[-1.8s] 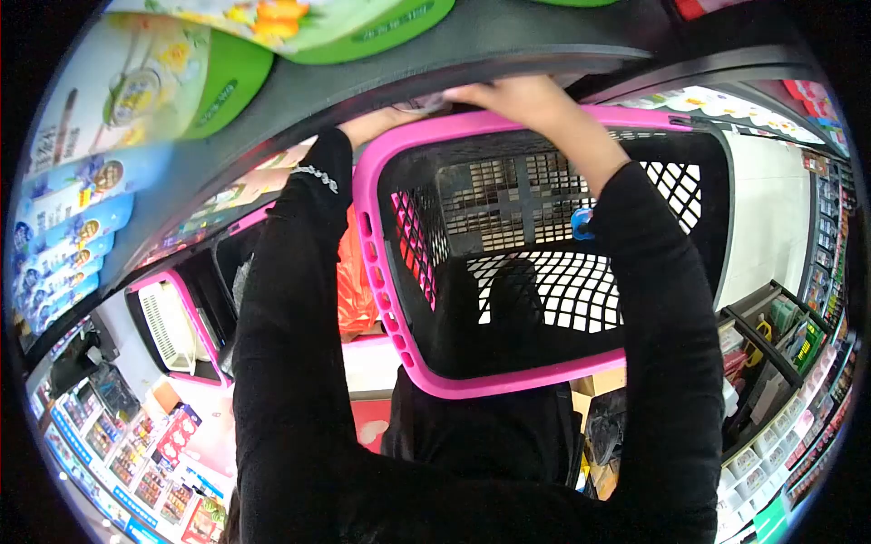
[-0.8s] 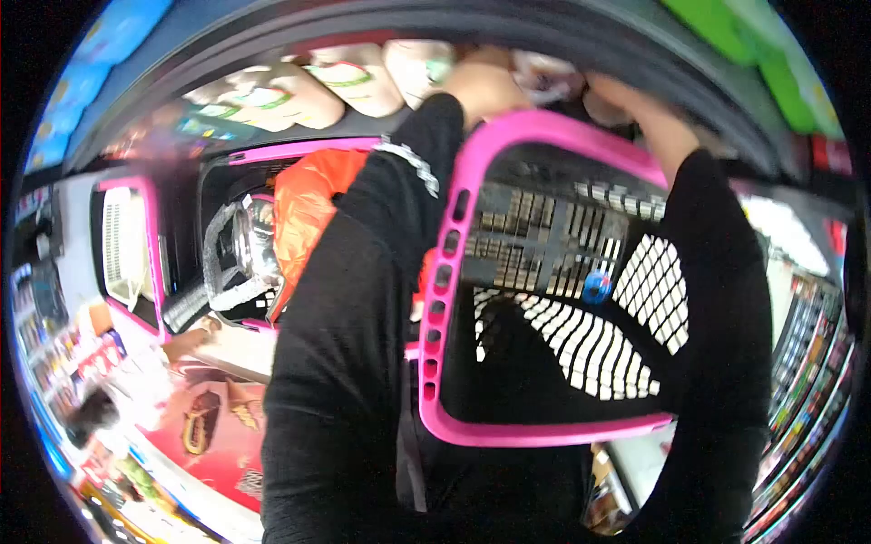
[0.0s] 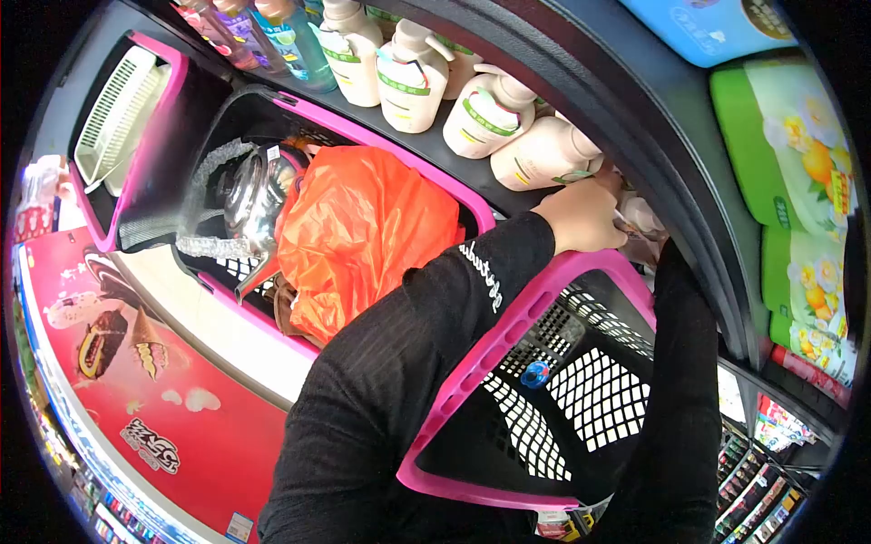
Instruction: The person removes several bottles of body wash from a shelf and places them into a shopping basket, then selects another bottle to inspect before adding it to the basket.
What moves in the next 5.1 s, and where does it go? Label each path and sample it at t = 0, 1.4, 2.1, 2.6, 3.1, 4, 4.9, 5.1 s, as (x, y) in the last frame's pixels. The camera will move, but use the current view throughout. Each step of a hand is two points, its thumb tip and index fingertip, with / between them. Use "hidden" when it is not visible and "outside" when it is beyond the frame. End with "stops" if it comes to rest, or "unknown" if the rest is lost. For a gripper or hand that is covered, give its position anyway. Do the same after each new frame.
small pale pink bottle: (637, 220) (614, 219) (596, 219) hidden hidden (638, 219) stops
left hand: (616, 236)/(612, 217) (617, 237)/(603, 225) (615, 241)/(609, 226) (614, 238)/(613, 216) (633, 244)/(629, 217) (618, 222)/(618, 220) (617, 229)/(613, 215) (613, 224)/(610, 210)

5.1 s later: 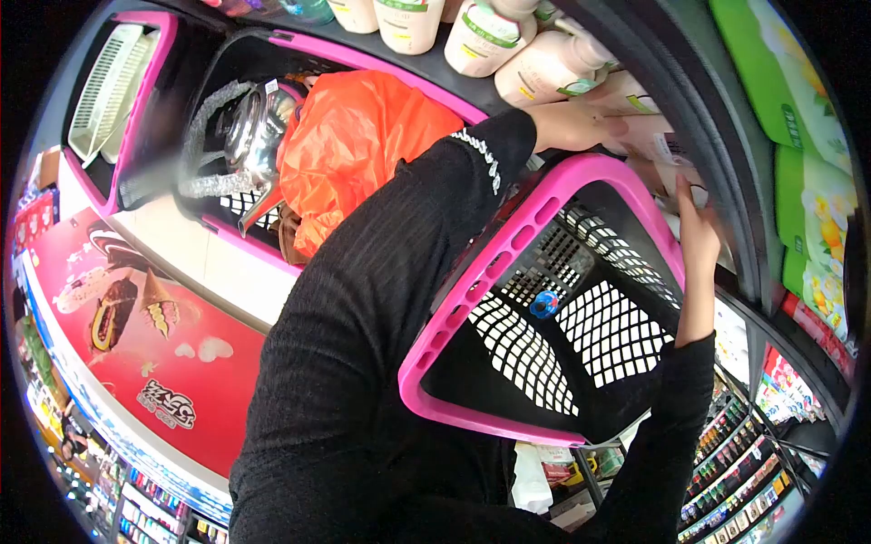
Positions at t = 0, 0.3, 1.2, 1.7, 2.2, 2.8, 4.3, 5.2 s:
left hand: (621, 137)/(618, 127) (605, 129)/(603, 132) (580, 143)/(582, 139) (545, 150)/(550, 135) (405, 321)/(411, 272) (534, 477)/(552, 446) (438, 501)/(466, 469) (530, 533)/(546, 516)
right hand: (710, 186)/(722, 170) (673, 153)/(707, 134) (654, 85)/(674, 73) (671, 129)/(685, 109) (663, 274)/(706, 242) (531, 493)/(547, 476) (443, 520)/(466, 501) (515, 540)/(532, 528)

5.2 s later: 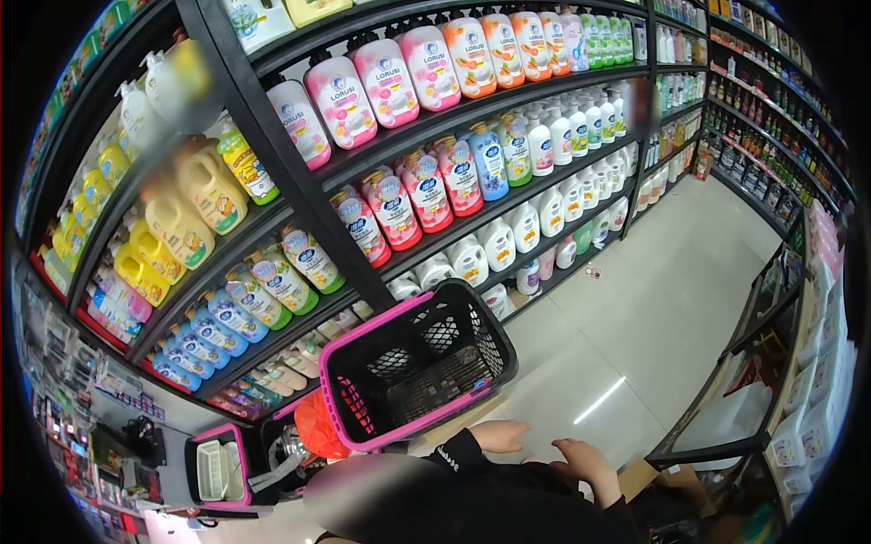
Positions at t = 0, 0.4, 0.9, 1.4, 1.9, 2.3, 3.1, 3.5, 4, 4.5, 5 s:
left hand: (523, 447)/(529, 427) (531, 424)/(534, 408) (506, 358)/(506, 344) (487, 341)/(483, 333) (543, 289)/(530, 284) (498, 247)/(485, 241) (371, 117)/(332, 110) (366, 116)/(325, 109) (362, 118)/(321, 122) (355, 119)/(326, 118) (360, 124)/(328, 123)
right hand: (550, 467)/(553, 445) (556, 434)/(558, 416) (528, 360)/(524, 344) (513, 324)/(504, 315) (573, 273)/(561, 266) (586, 253)/(573, 250) (523, 171)/(501, 157) (409, 99)/(393, 74) (337, 77)/(333, 53) (333, 83)/(324, 59) (327, 81)/(321, 59)

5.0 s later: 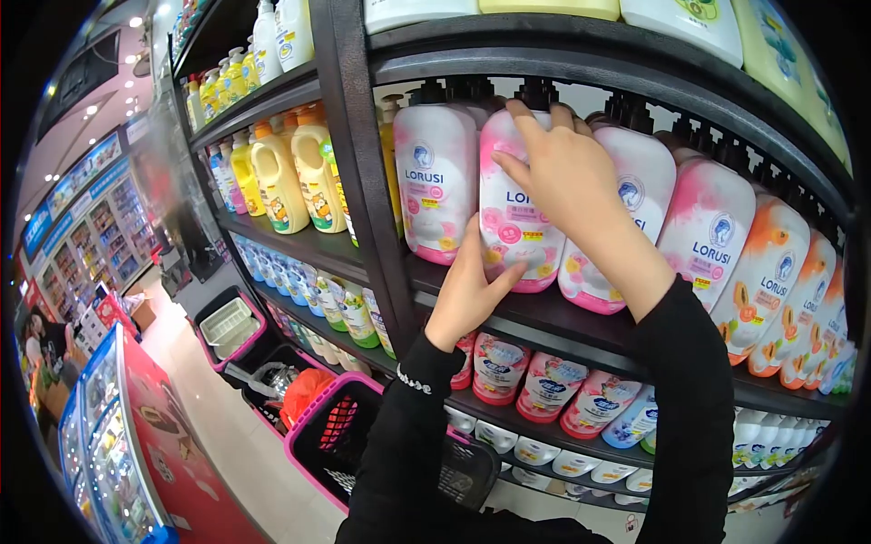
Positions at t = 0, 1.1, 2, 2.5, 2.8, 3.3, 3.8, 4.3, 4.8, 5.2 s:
pink Lorusi body wash pump bottle: (521, 199) (518, 208) (495, 236) (461, 339) (500, 452) outside outside outside outside (339, 528)
left hand: (521, 266)/(483, 220) (533, 258)/(512, 224) (499, 288)/(481, 250) (470, 418)/(444, 345) (493, 531)/(458, 442) outside outside outside outside outside/(341, 515)
right hand: (508, 155)/(520, 102) (495, 159)/(513, 101) (473, 180)/(491, 111) (469, 340)/(530, 196) (514, 537)/(548, 368) outside outside outside outside outside/(336, 504)

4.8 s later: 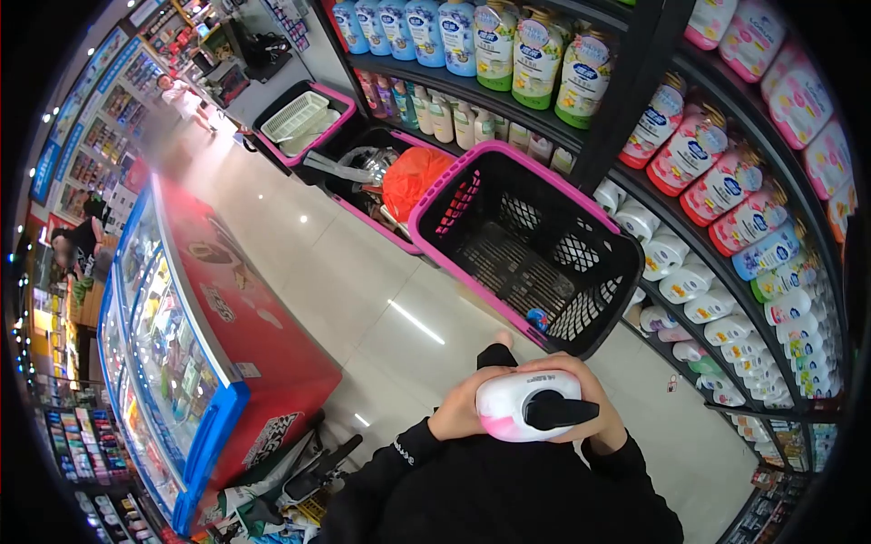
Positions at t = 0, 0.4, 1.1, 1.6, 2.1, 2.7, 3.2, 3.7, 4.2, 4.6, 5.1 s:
pink Lorusi body wash pump bottle: (528, 405) (567, 311) (564, 255) (518, 224) (496, 221) (498, 230) (494, 223) stops
left hand: (513, 417)/(512, 374) (545, 339)/(548, 294) (549, 266)/(558, 238) (502, 223)/(510, 229) (480, 210)/(496, 211) (477, 217)/(491, 218) (482, 230)/(484, 235) (508, 226)/(512, 227) (535, 243)/(546, 240) (529, 262)/(544, 259) (604, 357)/(617, 359)
right hand: (541, 437)/(537, 367) (591, 335)/(587, 265) (572, 258)/(579, 219) (514, 219)/(526, 199) (490, 223)/(503, 207) (489, 226)/(500, 212) (503, 241)/(517, 228) (512, 276)/(515, 268) (527, 324)/(537, 303) (484, 355)/(503, 336) (533, 433)/(553, 418)

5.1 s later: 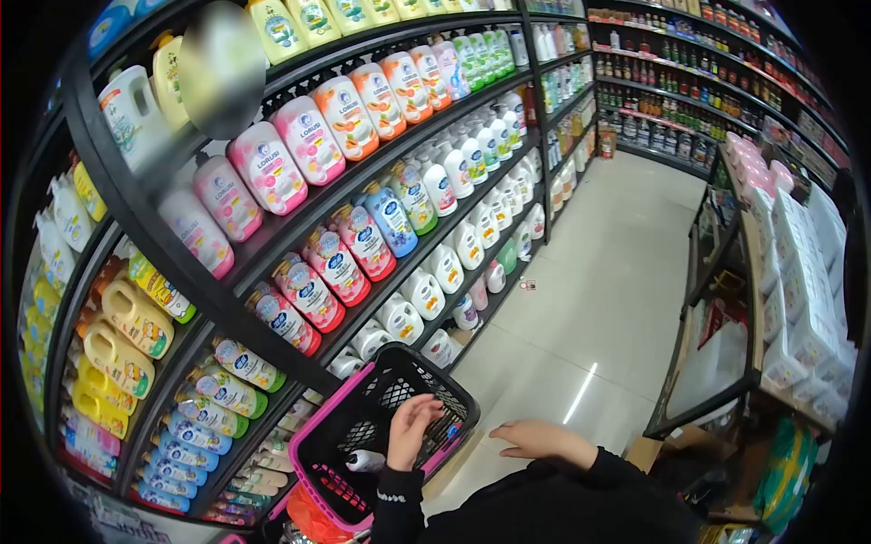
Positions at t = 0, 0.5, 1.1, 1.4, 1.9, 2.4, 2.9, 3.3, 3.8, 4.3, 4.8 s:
left hand: (428, 409)/(432, 397) (506, 323)/(507, 314) (451, 285)/(451, 279) (394, 275)/(390, 266) (376, 263)/(371, 257) (369, 222)/(361, 216) (273, 184)/(259, 182) (269, 174)/(251, 182) (274, 171)/(260, 173) (264, 179)/(254, 180) (270, 176)/(261, 180)
right hand: (502, 454)/(492, 438) (577, 356)/(568, 343) (538, 319)/(530, 310) (491, 287)/(483, 282) (467, 260)/(457, 259) (464, 215)/(452, 214) (403, 173)/(384, 163) (350, 180)/(333, 168) (330, 183)/(313, 170) (294, 188)/(286, 163) (289, 181)/(279, 168)

